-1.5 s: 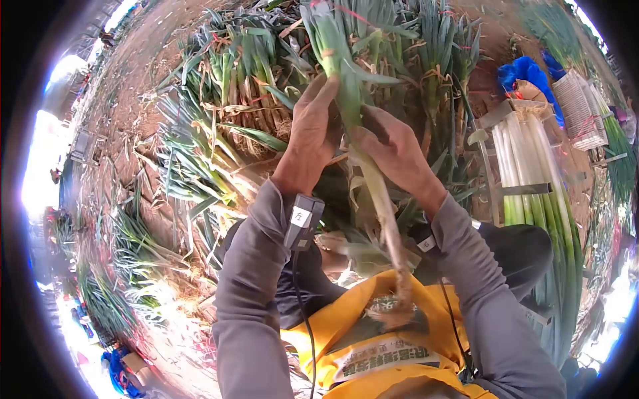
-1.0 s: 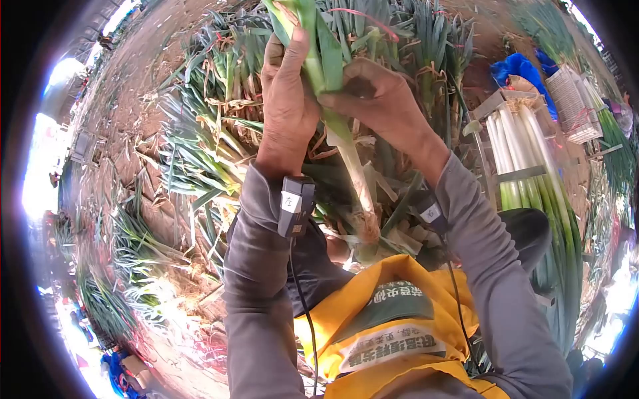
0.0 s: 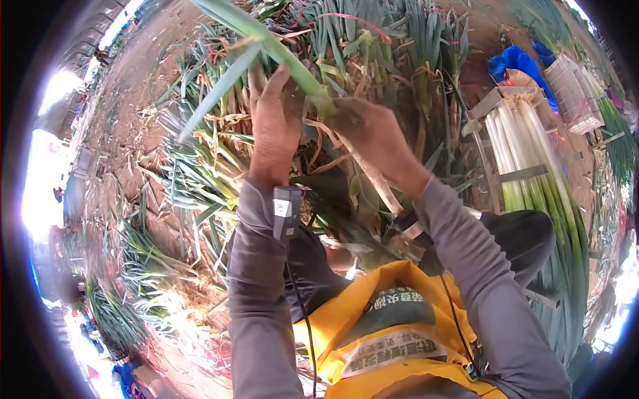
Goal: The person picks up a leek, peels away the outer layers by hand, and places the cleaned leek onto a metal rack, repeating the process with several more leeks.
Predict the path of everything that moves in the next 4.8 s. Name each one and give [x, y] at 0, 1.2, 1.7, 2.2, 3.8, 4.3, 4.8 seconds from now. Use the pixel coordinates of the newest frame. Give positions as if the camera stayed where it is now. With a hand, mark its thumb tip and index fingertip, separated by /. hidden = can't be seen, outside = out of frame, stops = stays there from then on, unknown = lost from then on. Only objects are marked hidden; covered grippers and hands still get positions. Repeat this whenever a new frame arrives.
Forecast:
leek with long white stalk: [312, 90] [276, 102] [241, 123] [240, 136] [356, 75] hidden [570, 209]
left hand: [285, 69]/[276, 52] [225, 64]/[235, 57] [202, 95]/[206, 91] [199, 127]/[205, 123] [287, 73]/[301, 72] [273, 77]/[283, 72] [383, 87]/[385, 87]
right hand: [331, 125]/[333, 106] [349, 164]/[352, 154] [389, 206]/[389, 193] [405, 253]/[409, 257] [364, 67]/[351, 72] unknown

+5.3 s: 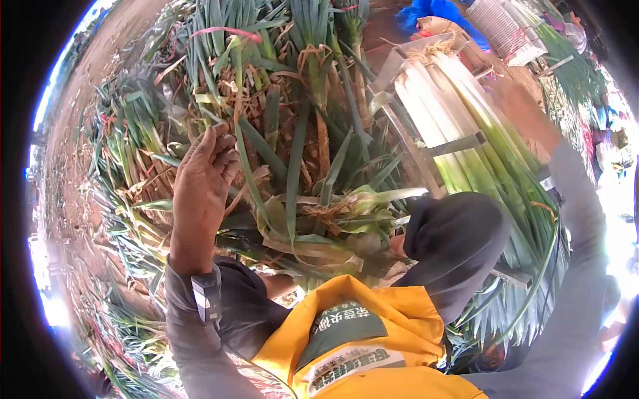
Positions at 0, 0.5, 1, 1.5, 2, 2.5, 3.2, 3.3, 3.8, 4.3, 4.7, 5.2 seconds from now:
leek with dry tangled leaves: [318, 90] [311, 89] [227, 104] [152, 197] [135, 210] [144, 193] [177, 193] [179, 194] [171, 218] [148, 205] [136, 212] [147, 206]
left hand: [208, 134]/[225, 130] [159, 177]/[173, 168] [160, 162]/[176, 153] [115, 175]/[128, 156] [89, 195]/[95, 185] [112, 182]/[109, 177] [139, 165]/[150, 144] [142, 167]/[153, 148] [118, 177]/[129, 163] [93, 201]/[102, 172] [80, 207]/[88, 169] [90, 189]/[92, 182]
right hand: [491, 106]/[493, 97] [310, 145]/[326, 144] [229, 158]/[241, 150] [266, 268]/[251, 247] [168, 228]/[169, 208] [288, 254]/[283, 241] [163, 188]/[163, 159] [161, 193]/[162, 165] [164, 216]/[167, 205] [217, 238]/[201, 210] [190, 267]/[185, 260] [203, 236]/[197, 212]

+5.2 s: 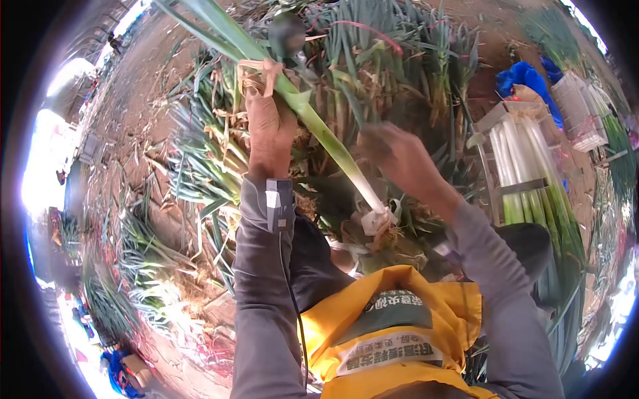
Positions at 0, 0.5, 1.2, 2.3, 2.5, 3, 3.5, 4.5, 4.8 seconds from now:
leek with dry tangled leaves: [308, 115] [335, 117] [270, 98] [272, 100] [276, 99] [280, 102] [271, 110] [256, 150] [260, 144]
left hand: [268, 65]/[266, 63] [299, 70]/[298, 61] [217, 51]/[218, 54] [241, 63]/[227, 66] [246, 61]/[233, 63] [257, 60]/[248, 63] [229, 67]/[218, 72] [208, 124]/[214, 122] [211, 126]/[212, 128]
right hand: [364, 157]/[365, 138] [338, 128]/[343, 115] [391, 234]/[390, 230] [348, 153]/[357, 147] [351, 152]/[359, 147] [356, 179]/[355, 173] [399, 217]/[402, 209] [394, 259]/[402, 249] [437, 287]/[442, 284]

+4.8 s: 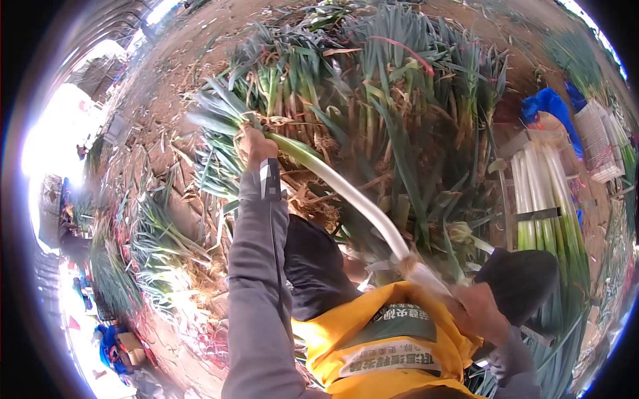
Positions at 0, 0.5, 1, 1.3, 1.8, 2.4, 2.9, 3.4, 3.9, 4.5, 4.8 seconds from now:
leek with dry tangled leaves: [292, 150] [318, 97] [536, 92] hidden [570, 240] hidden hidden hidden hidden hidden hidden
tied bundle of unpeeled leeks: [290, 88] [290, 88] [290, 88] [290, 88] [290, 88] [290, 88] [290, 88] [286, 108] [303, 104] stops
red plastic tie string: hidden hidden hidden hidden hidden hidden hidden [273, 155] [285, 157] [309, 143] [309, 146]
left hand: [246, 126]/[247, 128] [265, 93]/[278, 86] [369, 92]/[375, 94] [427, 179]/[425, 176] [453, 234]/[462, 216] [418, 231]/[431, 205] [307, 184]/[310, 179] [289, 207]/[287, 202] [289, 212]/[288, 203] [304, 151]/[300, 145] [307, 148]/[309, 136]
right hand: [446, 302]/[451, 299] [395, 180]/[396, 166] [541, 107]/[541, 89] unknown

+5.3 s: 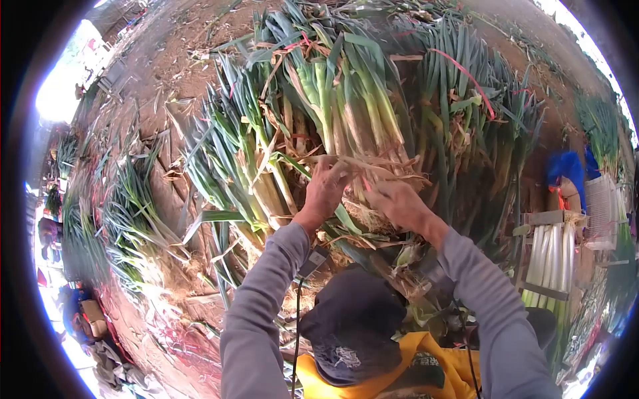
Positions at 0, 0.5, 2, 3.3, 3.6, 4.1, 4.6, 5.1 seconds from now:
red plastic tie string: [365, 183] [369, 199] [571, 197] hidden hidden hidden hidden hidden
thin leek: hidden hidden hidden [372, 168] [373, 205] [237, 189] [244, 190] hidden
thick leek with broad leaves: hidden hidden hidden hidden hidden hidden [329, 121] [355, 112]
left hand: [350, 179]/[350, 168] [348, 177]/[350, 177] [334, 143]/[336, 146] [352, 153]/[374, 160] [335, 154]/[363, 156] [221, 160]/[222, 159] [287, 194]/[277, 172] [289, 204]/[288, 183]
right hand: [370, 192]/[377, 200] [397, 217]/[392, 209] [609, 222]/[609, 219] [417, 284]/[419, 266] [429, 301]/[430, 279] [338, 254]/[342, 243] [310, 188]/[319, 180] [386, 175]/[389, 160]

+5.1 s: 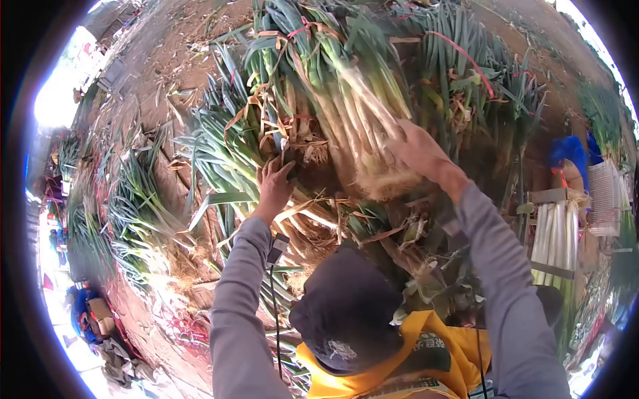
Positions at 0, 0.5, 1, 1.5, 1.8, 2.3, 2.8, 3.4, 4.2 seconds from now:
thick leek with broad leaves: [357, 85] [553, 218] [563, 201] [512, 198] [486, 174] [455, 156] [493, 180] [481, 189] [377, 127]
left hand: [295, 182]/[293, 161] [377, 114]/[386, 135] [567, 106]/[558, 102] [530, 109]/[521, 100] [519, 105]/[496, 85] [465, 110]/[447, 76] [492, 145]/[484, 128] [509, 120]/[492, 102] [323, 41]/[357, 47]
right hand: [390, 145]/[392, 132] [571, 305]/[559, 278] [512, 300]/[520, 276] [523, 199]/[517, 188] [473, 270]/[477, 263] [462, 274]/[466, 262] [496, 162]/[496, 144] [498, 251]/[500, 236] [470, 244]/[473, 217]

